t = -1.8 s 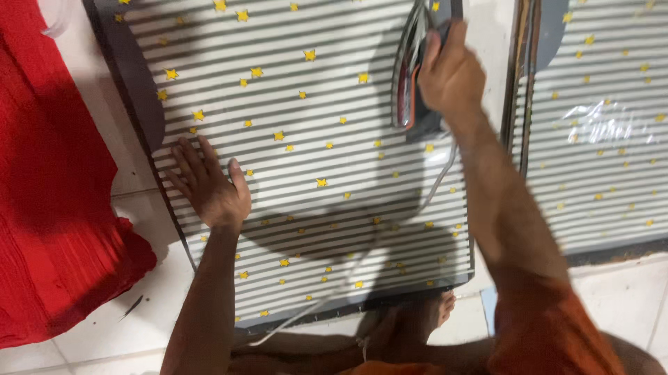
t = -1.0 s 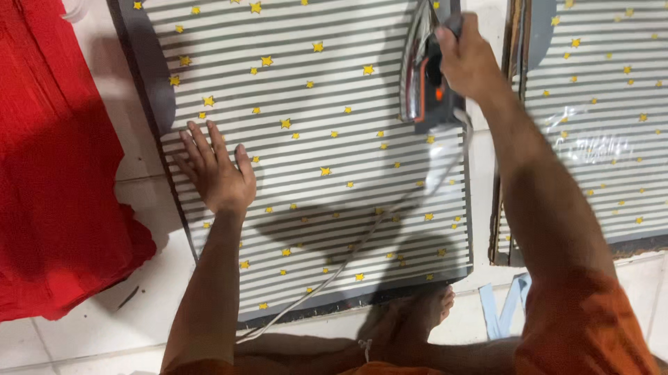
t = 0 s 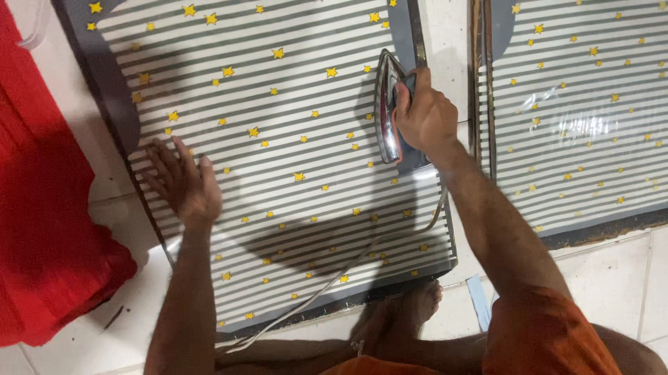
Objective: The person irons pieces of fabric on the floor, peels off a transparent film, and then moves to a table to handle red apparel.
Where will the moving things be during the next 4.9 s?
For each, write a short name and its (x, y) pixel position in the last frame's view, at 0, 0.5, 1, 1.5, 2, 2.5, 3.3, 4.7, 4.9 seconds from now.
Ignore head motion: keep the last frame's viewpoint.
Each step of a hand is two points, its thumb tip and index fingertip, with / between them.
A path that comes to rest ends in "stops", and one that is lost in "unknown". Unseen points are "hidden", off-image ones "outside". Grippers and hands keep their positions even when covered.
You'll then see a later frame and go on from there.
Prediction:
chrome and grey electric iron: (401, 112) (400, 115) (457, 139) (420, 161) (422, 162) (376, 163) (373, 166) (370, 219) (372, 219)
left hand: (203, 164)/(174, 144) (270, 200)/(235, 174) (269, 207)/(236, 176) (264, 210)/(231, 179) (271, 221)/(237, 198) (268, 224)/(234, 201) (226, 236)/(186, 223) (232, 262)/(195, 246) (231, 266)/(193, 252)
right hand: (403, 91)/(413, 86) (405, 87)/(416, 79) (489, 108)/(488, 107) (423, 140)/(435, 132) (422, 137)/(437, 128) (370, 144)/(383, 136) (369, 145)/(381, 141) (367, 205)/(376, 198) (367, 203)/(376, 195)

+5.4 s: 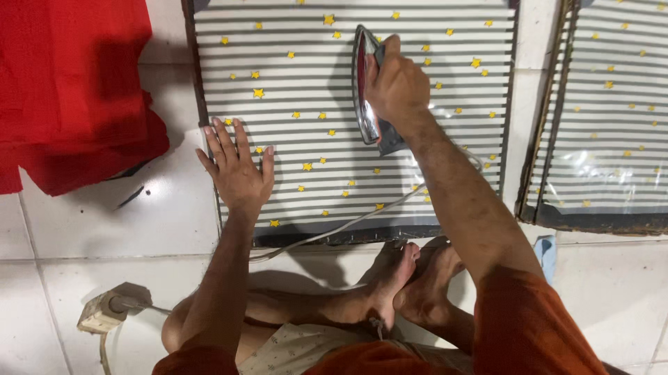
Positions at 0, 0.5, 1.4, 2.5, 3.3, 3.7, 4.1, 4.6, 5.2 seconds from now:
chrome and grey electric iron: (376, 91) (376, 90) (396, 60) (361, 17) outside (312, 5) (261, 12) (263, 15) (249, 60)
left hand: (269, 152)/(236, 126) (256, 152)/(222, 125) (257, 146)/(222, 118) (258, 144)/(219, 119) (258, 144)/(220, 118) (253, 142)/(217, 119) (255, 145)/(218, 119) (214, 146)/(195, 122) (222, 147)/(206, 124)
right hand: (370, 61)/(389, 53) (375, 64)/(388, 57) (401, 25)/(417, 35) outside outside outside outside outside (230, 35)/(246, 30)

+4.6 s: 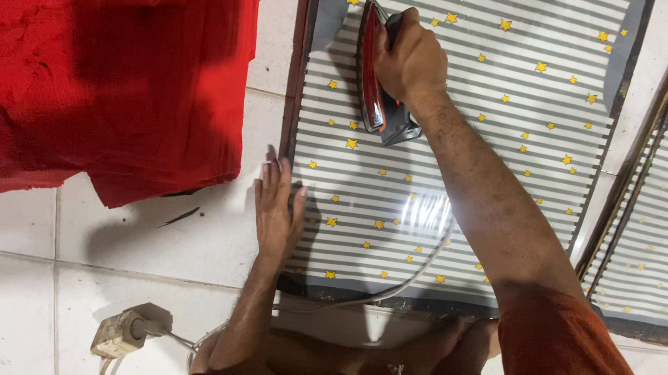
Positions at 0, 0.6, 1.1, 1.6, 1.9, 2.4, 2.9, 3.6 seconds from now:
chrome and grey electric iron: (386, 77) (362, 118) (361, 118) (353, 128) (353, 129) (349, 135) (352, 134) (216, 263)
left hand: (302, 196)/(285, 164) (305, 196)/(292, 167) (304, 197)/(293, 168) (304, 196)/(292, 168) (302, 198)/(291, 168) (273, 236)/(244, 206) outside outside
right hand: (381, 31)/(399, 40) (353, 92)/(367, 88) (350, 93)/(372, 89) (339, 98)/(360, 100) (337, 100)/(365, 96) (331, 118)/(360, 125) (258, 87)/(302, 96) (232, 275)/(239, 242)

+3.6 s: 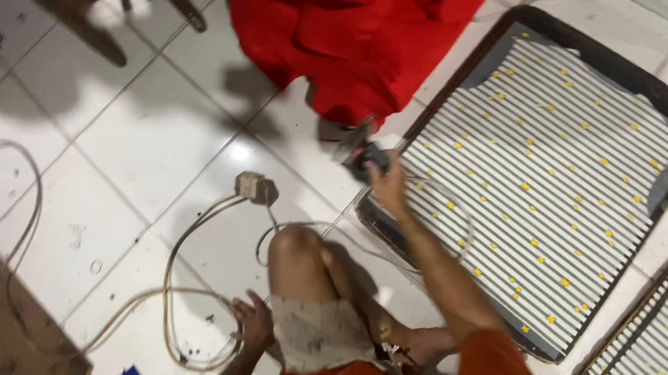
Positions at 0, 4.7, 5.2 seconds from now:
right hand: (368, 163)/(381, 150) outside outside

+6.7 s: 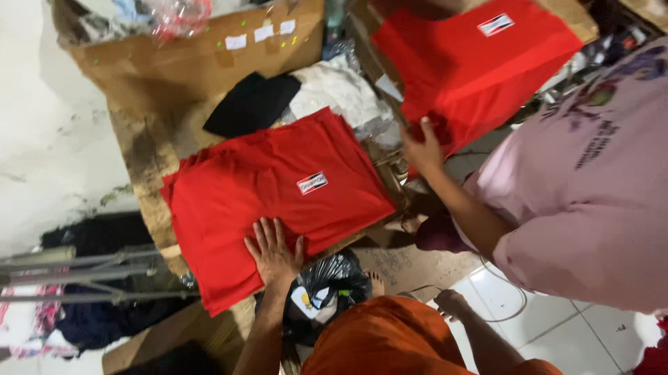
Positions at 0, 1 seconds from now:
left hand: (303, 242)/(277, 225) (285, 235)/(272, 228)
right hand: (427, 300)/(430, 304) (313, 214)/(310, 211)

